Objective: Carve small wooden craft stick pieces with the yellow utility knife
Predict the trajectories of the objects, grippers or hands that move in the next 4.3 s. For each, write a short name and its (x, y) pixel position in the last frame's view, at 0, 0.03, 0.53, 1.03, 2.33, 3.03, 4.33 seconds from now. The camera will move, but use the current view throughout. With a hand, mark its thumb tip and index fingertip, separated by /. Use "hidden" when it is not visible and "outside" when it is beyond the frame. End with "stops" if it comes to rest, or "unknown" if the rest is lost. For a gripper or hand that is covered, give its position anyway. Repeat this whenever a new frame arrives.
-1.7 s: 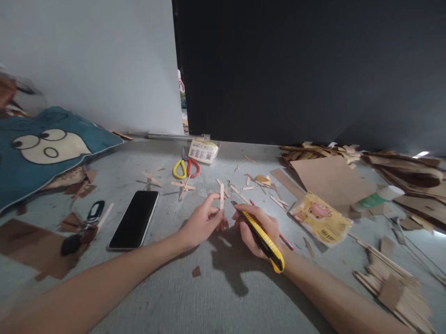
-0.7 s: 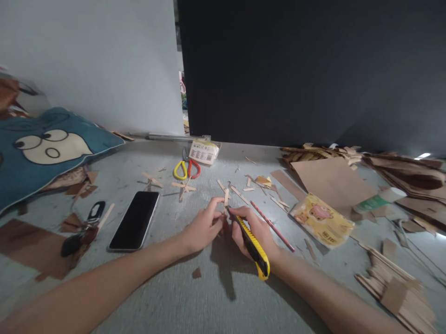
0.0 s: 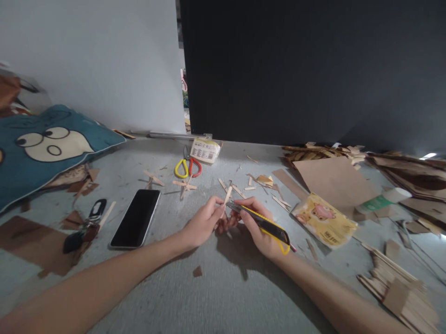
yellow utility knife: (262, 223) (262, 223) (257, 226) (256, 231) (262, 225) (263, 221) (253, 235)
small wooden craft stick piece: (228, 197) (228, 197) (224, 197) (223, 198) (225, 196) (228, 208) (226, 216)
left hand: (228, 204)/(227, 211) (228, 204)/(226, 211) (225, 201)/(223, 209) (224, 202)/(221, 211) (222, 201)/(222, 210) (224, 216)/(229, 208) (228, 225)/(229, 207)
right hand: (241, 209)/(236, 206) (241, 209)/(236, 206) (236, 212)/(233, 206) (233, 215)/(231, 209) (241, 209)/(236, 205) (244, 205)/(248, 201) (236, 220)/(232, 221)

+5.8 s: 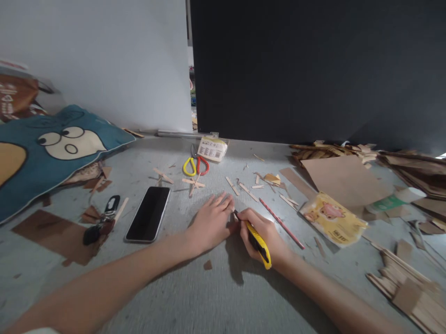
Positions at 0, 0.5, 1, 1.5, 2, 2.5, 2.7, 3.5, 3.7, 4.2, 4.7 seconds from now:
yellow utility knife: (256, 241) (257, 242) (256, 239) (253, 238) (268, 236) (261, 234) (259, 235) (266, 211) (267, 211) (274, 215) (257, 226)
left hand: (237, 221)/(236, 205) (237, 222)/(237, 204) (234, 221)/(239, 208) (234, 223)/(239, 206) (238, 222)/(240, 205) (236, 221)/(239, 206) (236, 221)/(238, 206) (240, 222)/(239, 206) (240, 223)/(240, 206) (240, 224)/(239, 202) (235, 219)/(252, 200)
right hand: (241, 227)/(238, 226) (243, 228)/(239, 227) (242, 222)/(240, 225) (241, 226)/(242, 228) (250, 216)/(245, 218) (246, 219)/(243, 222) (243, 221)/(244, 225) (249, 204)/(250, 207) (250, 203)/(250, 207) (256, 202)/(254, 206) (235, 217)/(236, 213)

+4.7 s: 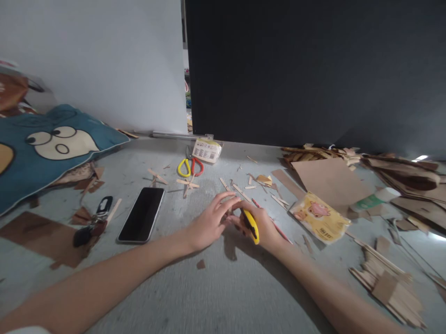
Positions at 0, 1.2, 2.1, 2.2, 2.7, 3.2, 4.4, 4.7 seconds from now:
yellow utility knife: (249, 225) (248, 224) (248, 234) (247, 232) (245, 231) (243, 235) (248, 228) (247, 228)
small wooden craft stick piece: (231, 212) (229, 207) (222, 192) (223, 192) stops
left hand: (228, 219)/(244, 200) (229, 214)/(234, 193) (230, 202)/(226, 201) (230, 202)/(227, 201) (228, 204)/(227, 202) (226, 204)/(229, 204) (226, 196)/(224, 203) (226, 195)/(222, 205)
right hand: (228, 217)/(230, 213) (229, 210)/(229, 212) (237, 220)/(228, 207) (236, 221)/(225, 208) (233, 220)/(223, 206) (233, 221)/(221, 209) (235, 212)/(228, 206) (234, 214)/(225, 208)

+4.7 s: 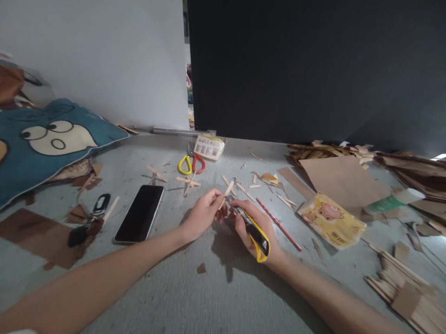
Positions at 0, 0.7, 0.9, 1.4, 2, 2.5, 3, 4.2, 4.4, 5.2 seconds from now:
yellow utility knife: (252, 231) (255, 219) (255, 220) (254, 238) (251, 235) (247, 233) (245, 236) (247, 233) stops
left hand: (229, 194)/(224, 204) (229, 193)/(223, 203) (228, 193)/(222, 202) (224, 195)/(224, 204) (225, 199)/(231, 195) (226, 200)/(233, 202) (225, 205)/(231, 199) stops

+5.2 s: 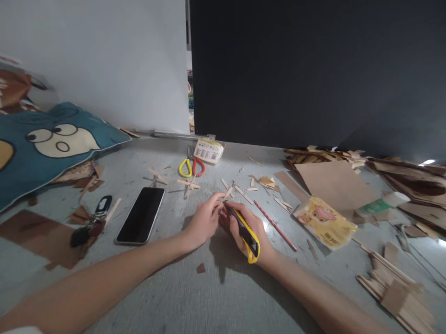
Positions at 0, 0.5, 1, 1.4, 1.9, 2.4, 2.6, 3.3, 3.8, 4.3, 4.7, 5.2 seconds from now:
left hand: (221, 208)/(229, 200) (220, 209)/(228, 200) (222, 206)/(231, 199) (221, 205)/(231, 200) (223, 204)/(227, 195) (229, 204)/(230, 199) (228, 204)/(230, 199) (225, 204)/(231, 200) stops

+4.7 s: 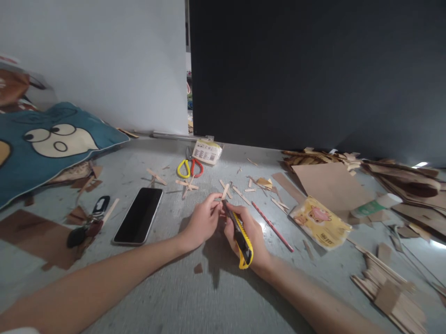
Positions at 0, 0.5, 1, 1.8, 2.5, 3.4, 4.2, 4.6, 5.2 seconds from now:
yellow utility knife: (240, 237) (240, 237) (243, 235) (240, 232) (242, 233) (242, 235) (238, 233) (241, 247) (244, 243)

